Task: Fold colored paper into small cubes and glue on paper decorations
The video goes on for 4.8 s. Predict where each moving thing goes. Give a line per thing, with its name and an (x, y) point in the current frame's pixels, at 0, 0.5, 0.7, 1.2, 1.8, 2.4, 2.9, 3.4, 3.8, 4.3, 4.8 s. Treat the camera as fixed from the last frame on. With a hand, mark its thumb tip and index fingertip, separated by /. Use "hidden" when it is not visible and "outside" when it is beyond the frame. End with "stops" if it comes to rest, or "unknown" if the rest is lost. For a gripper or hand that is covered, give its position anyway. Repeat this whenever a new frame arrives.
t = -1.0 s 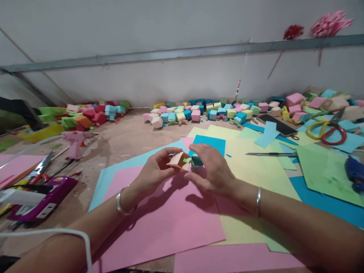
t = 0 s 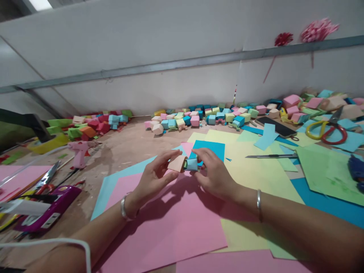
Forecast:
peach and blue paper cube: (182, 164) (183, 164) (184, 164) (184, 165) (185, 166) (183, 167) (185, 169) (187, 169) (185, 169) (181, 165) (178, 164)
left hand: (179, 172)/(179, 153) (184, 171)/(179, 156) (184, 172)/(180, 157) (183, 171)/(179, 154) (181, 168)/(180, 157) (188, 178)/(183, 157) (185, 178)/(184, 156) (185, 177)/(188, 162) (180, 164)/(182, 155) (181, 166)/(180, 156) (180, 167)/(177, 158)
right hand: (196, 171)/(191, 156) (195, 167)/(191, 158) (197, 166)/(192, 160) (195, 166)/(189, 167) (199, 165)/(191, 165) (195, 170)/(189, 168) (192, 176)/(185, 160) (193, 172)/(187, 163) (193, 173)/(188, 161) (193, 171)/(192, 164) (189, 173)/(194, 157)

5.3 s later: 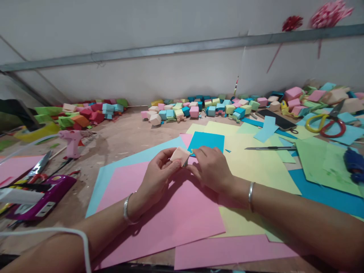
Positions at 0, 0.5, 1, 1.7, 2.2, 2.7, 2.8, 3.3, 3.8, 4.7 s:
peach and blue paper cube: (180, 158) (181, 158) (181, 158) (182, 157) (180, 157) (152, 119) (151, 117) (164, 119) stops
left hand: (181, 162)/(180, 151) (183, 163)/(182, 154) (182, 162)/(181, 153) (183, 162)/(182, 155) (182, 161)/(181, 152) (156, 124)/(154, 113) (154, 119)/(152, 110) (167, 118)/(165, 112) (164, 120)/(165, 116) (165, 124)/(167, 117)
right hand: (187, 166)/(194, 160) (188, 166)/(196, 165) (190, 164)/(196, 167) (188, 165)/(198, 169) (190, 164)/(198, 168) (192, 175)/(193, 184) (194, 177)/(194, 185) (196, 179)/(193, 184) stops

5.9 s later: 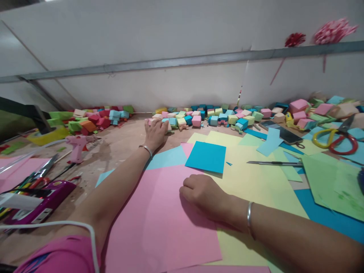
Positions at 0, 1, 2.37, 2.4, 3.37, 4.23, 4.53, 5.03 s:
right hand: (195, 192)/(192, 199) (194, 191)/(192, 199) (195, 191)/(192, 198) (195, 191)/(192, 198) (190, 190)/(189, 197) (189, 216)/(193, 213) (316, 225)/(298, 222) unknown

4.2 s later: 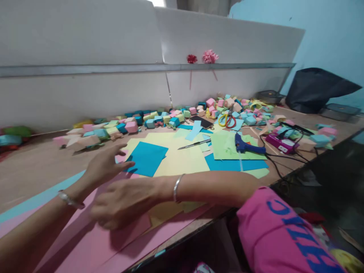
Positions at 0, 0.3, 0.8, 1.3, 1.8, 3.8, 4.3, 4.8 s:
large pink paper sheet: (85, 227) (85, 227) (85, 227) (85, 227) (85, 227) (105, 233) (91, 227) (131, 226)
teal paper square: (146, 159) (146, 159) (146, 159) (146, 159) (151, 160) (167, 146) stops
left hand: (135, 159)/(128, 142) (80, 204)/(82, 190) (69, 262)/(75, 241) (70, 262)/(76, 240) (71, 269)/(81, 242) unknown
right hand: (103, 214)/(117, 212) (198, 173)/(194, 177) unknown

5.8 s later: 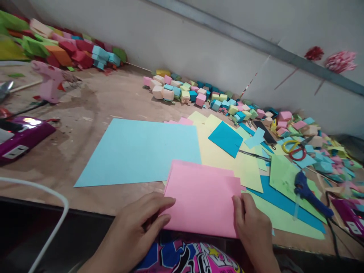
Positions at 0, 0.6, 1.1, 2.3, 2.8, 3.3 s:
large pink paper sheet: (202, 201) (201, 199) (199, 199) (193, 197) (192, 195) (196, 188)
left hand: (167, 213)/(173, 204) (163, 207)/(174, 200) (160, 205)/(172, 201) unknown
right hand: (235, 199)/(237, 204) (233, 207)/(233, 197) (231, 207)/(229, 196) (237, 204)/(228, 195) (236, 201)/(231, 206) (231, 198)/(226, 198)

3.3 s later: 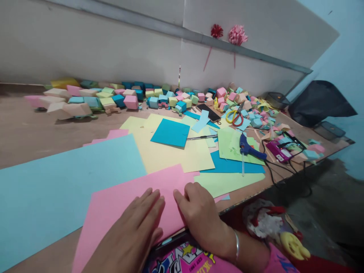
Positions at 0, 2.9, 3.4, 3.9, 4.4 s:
large pink paper sheet: (139, 209) (158, 192) (168, 182) (169, 179) (168, 179)
left hand: (159, 232)/(166, 204) (163, 255)/(173, 218) (152, 254)/(159, 214) (167, 241)/(173, 202) (176, 248)/(176, 199)
right hand: (184, 196)/(179, 198) (185, 225)/(182, 215) (195, 209)/(191, 200) (194, 208)/(191, 198) (193, 224)/(184, 203)

